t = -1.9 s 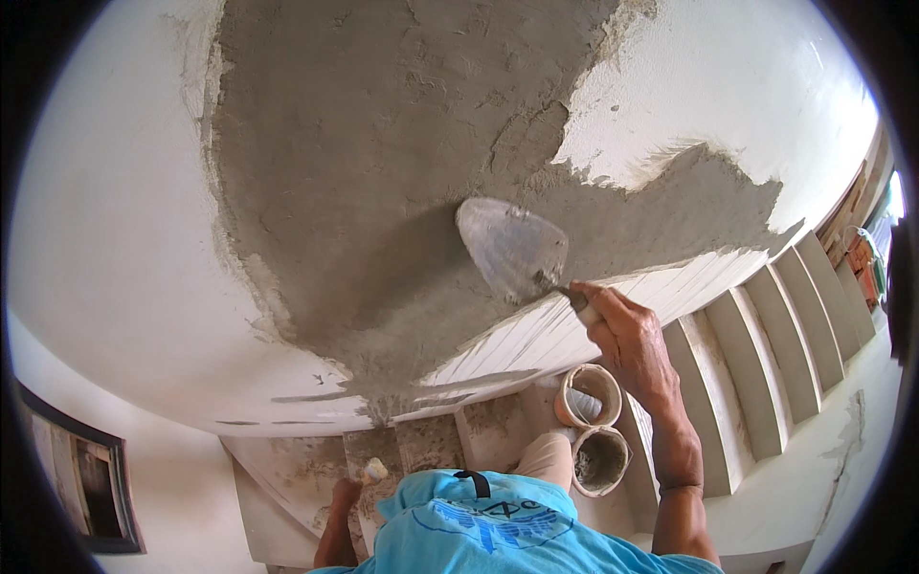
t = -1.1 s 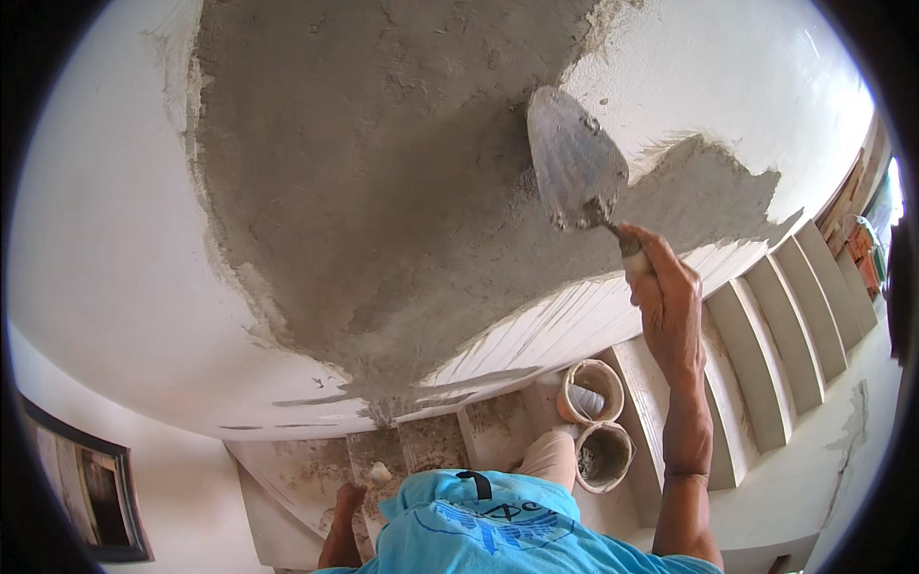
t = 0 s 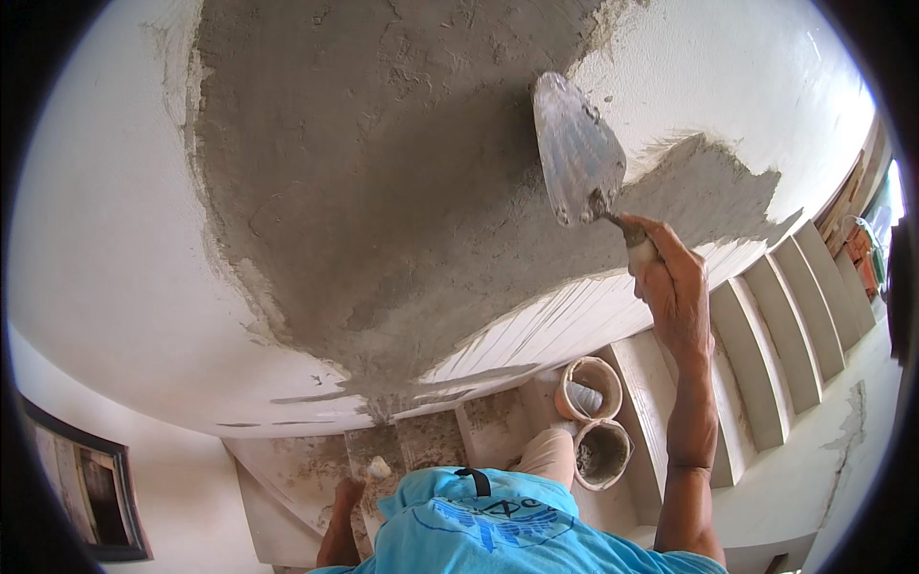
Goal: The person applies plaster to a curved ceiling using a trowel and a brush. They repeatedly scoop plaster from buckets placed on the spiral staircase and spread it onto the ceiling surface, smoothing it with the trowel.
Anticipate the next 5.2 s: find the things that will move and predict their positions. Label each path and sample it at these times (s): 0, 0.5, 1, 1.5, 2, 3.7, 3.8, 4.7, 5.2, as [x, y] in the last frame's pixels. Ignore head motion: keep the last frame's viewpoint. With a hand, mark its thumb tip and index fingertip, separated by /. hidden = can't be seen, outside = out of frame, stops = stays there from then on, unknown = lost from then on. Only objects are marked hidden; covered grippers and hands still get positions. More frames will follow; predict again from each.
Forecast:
metal trowel: [583, 164] [556, 189] [526, 235] [518, 242] [517, 248] [511, 262] [509, 267] [536, 173] [562, 152]
right hand: [647, 265]/[624, 226] [624, 293]/[612, 248] [601, 315]/[583, 276] [584, 313]/[578, 271] [579, 317]/[572, 274] [590, 313]/[575, 283] [591, 311]/[578, 280] [598, 271]/[590, 234] [621, 257]/[611, 219]

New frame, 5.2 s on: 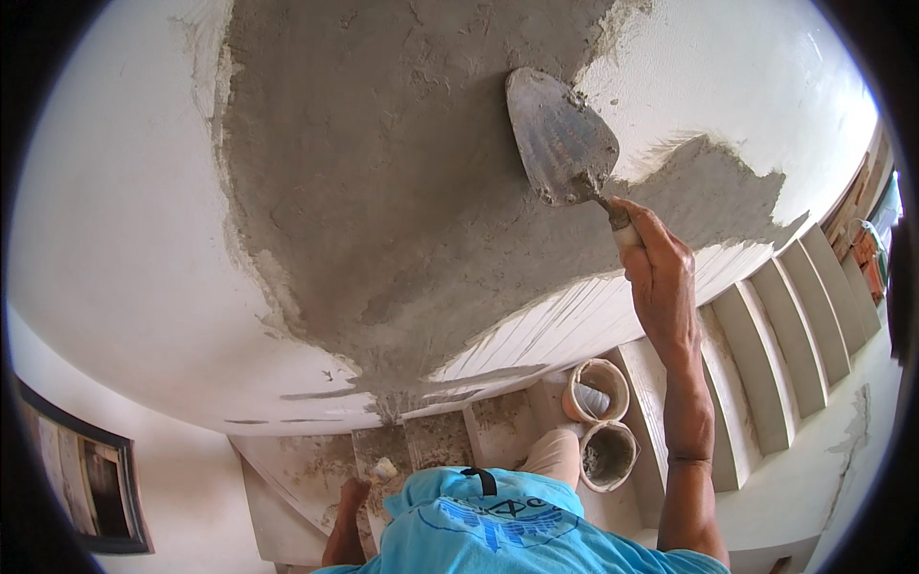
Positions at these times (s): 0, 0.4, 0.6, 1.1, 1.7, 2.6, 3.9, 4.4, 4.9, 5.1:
metal trowel: [567, 149] [544, 186] [539, 171] [540, 161] [560, 227] [567, 212] [586, 228] [527, 264] [512, 267] [535, 212]
right hand: [626, 252]/[615, 215] [614, 275]/[605, 241] [607, 265]/[596, 229] [607, 254]/[598, 218] [606, 307]/[601, 265] [609, 298]/[606, 258] [622, 299]/[618, 266] [580, 321]/[574, 289] [568, 323]/[558, 296] [582, 297]/[574, 265]

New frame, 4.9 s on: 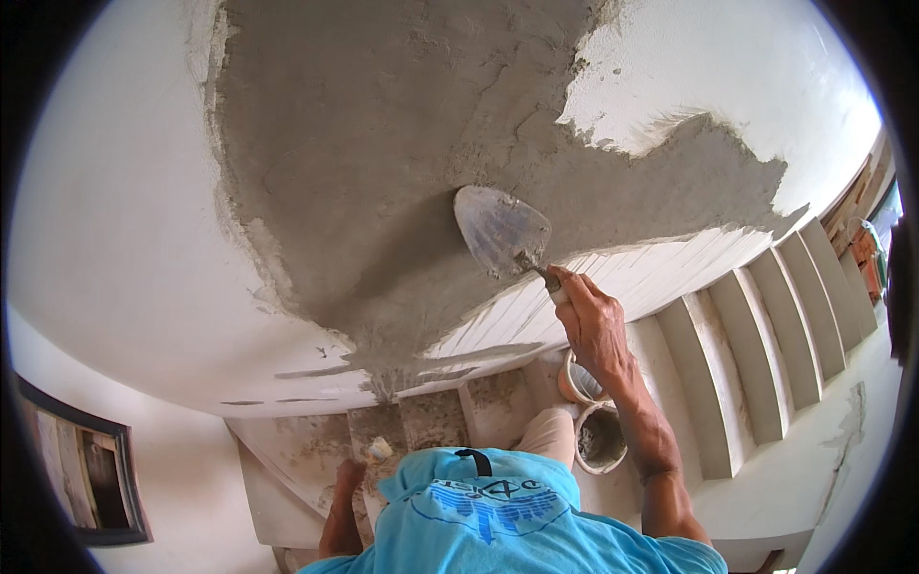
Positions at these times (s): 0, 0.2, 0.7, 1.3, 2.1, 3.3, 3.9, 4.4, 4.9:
metal trowel: [510, 238] [534, 181] [539, 167] [535, 143] [484, 203] [502, 162] [567, 126] [564, 116] [526, 121]
right hand: [567, 298]/[557, 269] [582, 270]/[574, 237] [590, 261]/[582, 227] [583, 239]/[577, 202] [573, 269]/[559, 235] [613, 226]/[593, 197] [638, 221]/[628, 182] [636, 215]/[627, 176] [618, 214]/[605, 178]

